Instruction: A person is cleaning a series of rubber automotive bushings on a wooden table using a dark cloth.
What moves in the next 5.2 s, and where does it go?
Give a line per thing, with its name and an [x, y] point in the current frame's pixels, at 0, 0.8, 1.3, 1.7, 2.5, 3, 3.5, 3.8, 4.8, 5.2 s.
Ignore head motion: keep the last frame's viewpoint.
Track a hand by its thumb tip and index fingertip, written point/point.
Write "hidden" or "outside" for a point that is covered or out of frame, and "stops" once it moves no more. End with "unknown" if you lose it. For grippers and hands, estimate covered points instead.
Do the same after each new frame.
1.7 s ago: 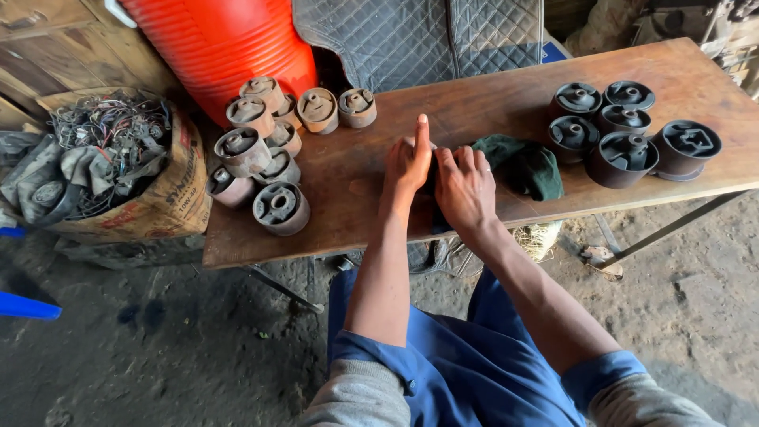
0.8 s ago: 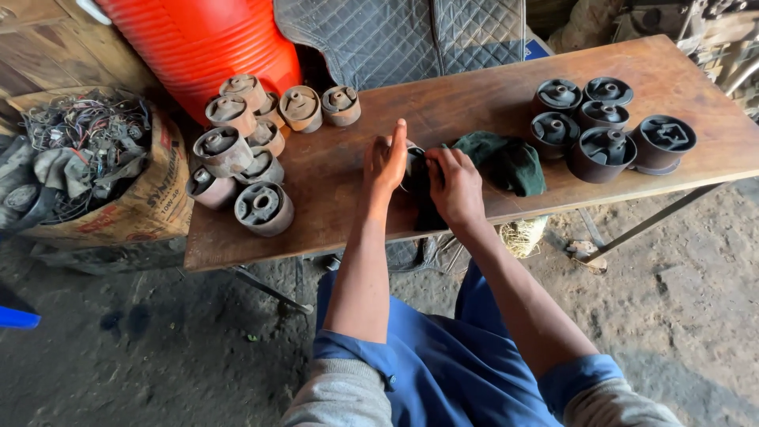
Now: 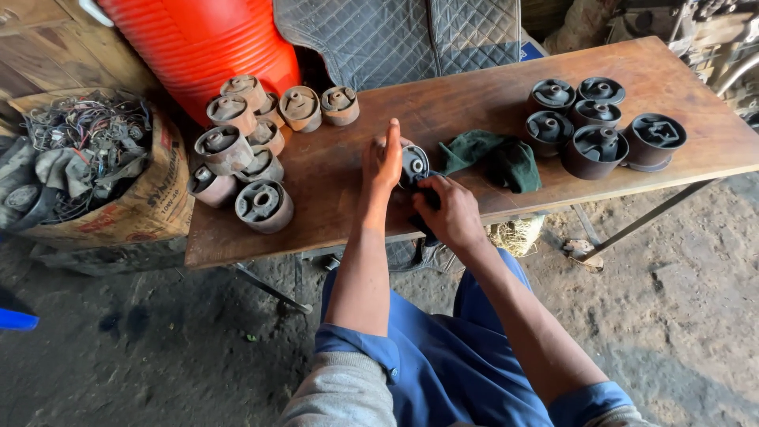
black rubber bushing with metal sleeve: [410, 165] [409, 167] [410, 164] [418, 166] [423, 163] [423, 167] [424, 176] [418, 176] [599, 98] [620, 72]
dark navy cloth: [427, 206] [430, 216] [420, 211] [422, 216] [418, 205] [417, 211] [443, 218] [459, 209] [539, 171] [529, 174]
left hand: [395, 119]/[415, 145] [397, 125]/[411, 142] [399, 121]/[411, 145] [405, 114]/[430, 150] [416, 107]/[414, 146] [412, 112]/[411, 147] [416, 117]/[411, 148] [422, 137]/[413, 156] [589, 129]/[570, 80] [618, 92]/[586, 45]
right hand: [416, 196]/[418, 185] [420, 193]/[418, 186] [403, 190]/[403, 176] [415, 194]/[412, 183] [419, 181]/[407, 168] [423, 191]/[414, 182] [458, 199]/[453, 190] [456, 174]/[469, 189] [521, 166]/[564, 142] [503, 186]/[510, 170]

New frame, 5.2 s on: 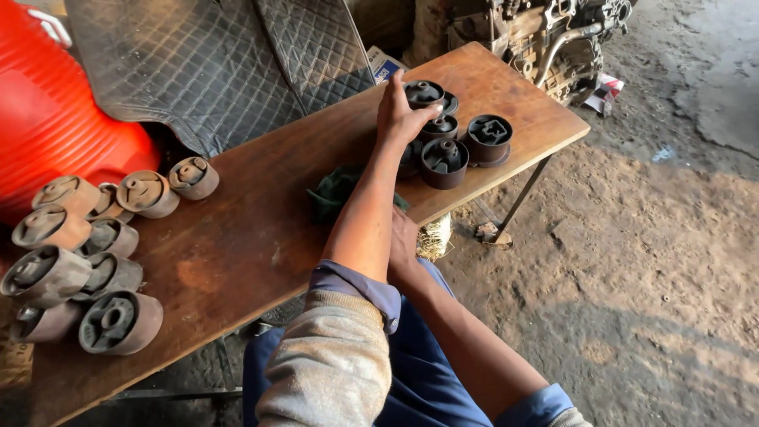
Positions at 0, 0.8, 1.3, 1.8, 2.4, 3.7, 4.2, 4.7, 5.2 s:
black rubber bushing with metal sleeve: [423, 97] [385, 130] stops
dark navy cloth: [378, 212] [362, 223] [338, 218] [288, 184] [327, 195] [280, 240] stops
dark green cloth: [337, 192] [337, 192] [337, 192] [351, 217] [177, 237] [247, 220] [254, 227] [247, 235] [245, 237]
left hand: [440, 107]/[402, 70] [355, 147]/[347, 135] [312, 229]/[314, 217] [305, 227]/[312, 222] [85, 215]/[93, 201] [224, 203]/[226, 198] [229, 207]/[217, 209] [216, 223]/[215, 219] [215, 225]/[222, 227]
right hand: [368, 221]/[372, 203] [354, 205]/[357, 191] [347, 161]/[347, 153] [317, 127]/[298, 112] [320, 160]/[324, 141] [260, 202]/[256, 206] [264, 208]/[265, 214] stops

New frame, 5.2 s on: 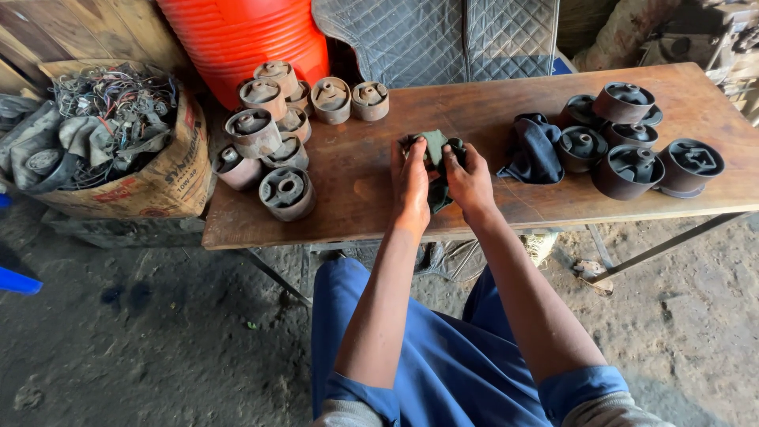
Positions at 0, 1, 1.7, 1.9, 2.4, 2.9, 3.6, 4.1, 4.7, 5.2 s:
dark green cloth: [435, 158] [435, 155] [475, 146] [481, 156] [477, 156] [489, 156] [483, 150] [441, 146] [443, 177] [441, 176]
dusty rubber bushing with rusty sleeve: [287, 193] [287, 193] [287, 193] [287, 193] [337, 171] [421, 160] [427, 147] hidden hidden hidden
left hand: [425, 135]/[424, 140] [426, 131]/[413, 131] [377, 98]/[370, 79] [335, 152]/[290, 135] [359, 159]/[316, 151] [421, 139]/[410, 142] [440, 158]/[409, 136] [437, 159]/[419, 140] [437, 162]/[420, 139] [436, 164]/[411, 136]
right hand: [449, 144]/[444, 154] [448, 139]/[443, 151] [484, 85]/[486, 89] [478, 85]/[485, 92] [497, 90]/[492, 102] [520, 100]/[525, 112] [500, 118]/[503, 83] [410, 189]/[414, 156] [404, 143]/[407, 121] [414, 120]/[415, 143]

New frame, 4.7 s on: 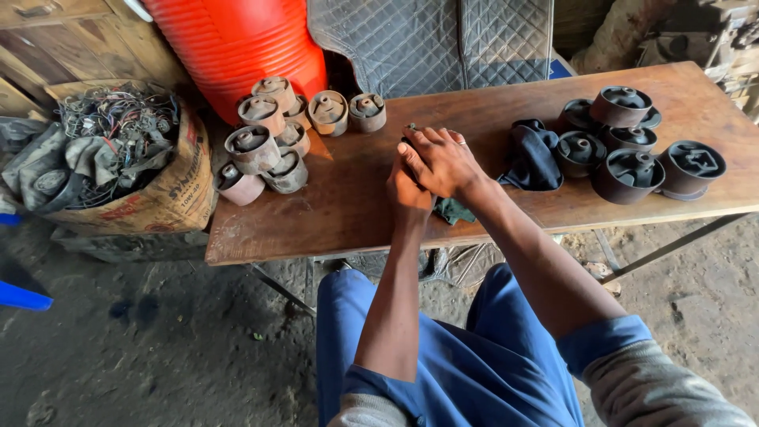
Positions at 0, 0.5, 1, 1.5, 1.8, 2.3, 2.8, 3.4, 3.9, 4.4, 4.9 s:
dark green cloth: [441, 184] [439, 183] [438, 157] [434, 151] [434, 177] [452, 185] [456, 196] [429, 166] [414, 157] [419, 150] [418, 164]
dusty rubber bushing with rusty sleeve: hidden hidden hidden hidden hidden [415, 159] [419, 164] [419, 172] [419, 178] [413, 170] hidden
left hand: [435, 169]/[417, 147] [435, 171]/[408, 144] [423, 166]/[410, 152] [422, 146]/[410, 136] [433, 171]/[405, 144] [427, 173]/[401, 148] [441, 172]/[410, 170] [420, 165]/[419, 160] [433, 180]/[416, 154] [431, 178]/[405, 154] [430, 178]/[409, 160]
right hand: [401, 152]/[403, 129] [410, 129]/[412, 151] [420, 191]/[409, 163] [416, 161]/[406, 148] [416, 134]/[407, 140] [446, 121]/[447, 133] [454, 193]/[457, 171] [417, 173]/[412, 145] [405, 136]/[400, 135] [415, 146]/[424, 151] [426, 180]/[408, 168]

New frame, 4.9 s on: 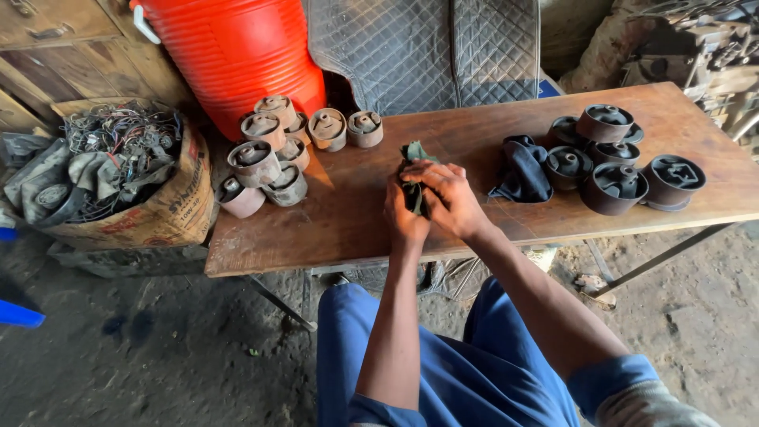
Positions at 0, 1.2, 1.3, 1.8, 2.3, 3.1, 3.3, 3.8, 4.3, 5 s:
dark green cloth: [415, 176] [442, 159] [415, 169] [416, 156] [424, 148] [471, 188] [482, 197] [465, 159] [411, 168] [419, 158]
left hand: [427, 190]/[407, 173] [443, 179]/[416, 159] [416, 177]/[413, 174] [435, 188]/[415, 173] [433, 189]/[412, 175] [445, 179]/[407, 167] [442, 168]/[407, 165] [435, 189]/[407, 160] [404, 168]/[405, 164] [441, 188]/[405, 158]
right hand: [423, 191]/[406, 180] [448, 147]/[463, 136] [406, 175]/[409, 160] [415, 143]/[415, 138] [438, 155]/[432, 160] [488, 171]/[476, 174] [495, 174]/[486, 186] [468, 142]/[485, 134] [402, 167]/[417, 156] [435, 146]/[428, 150]

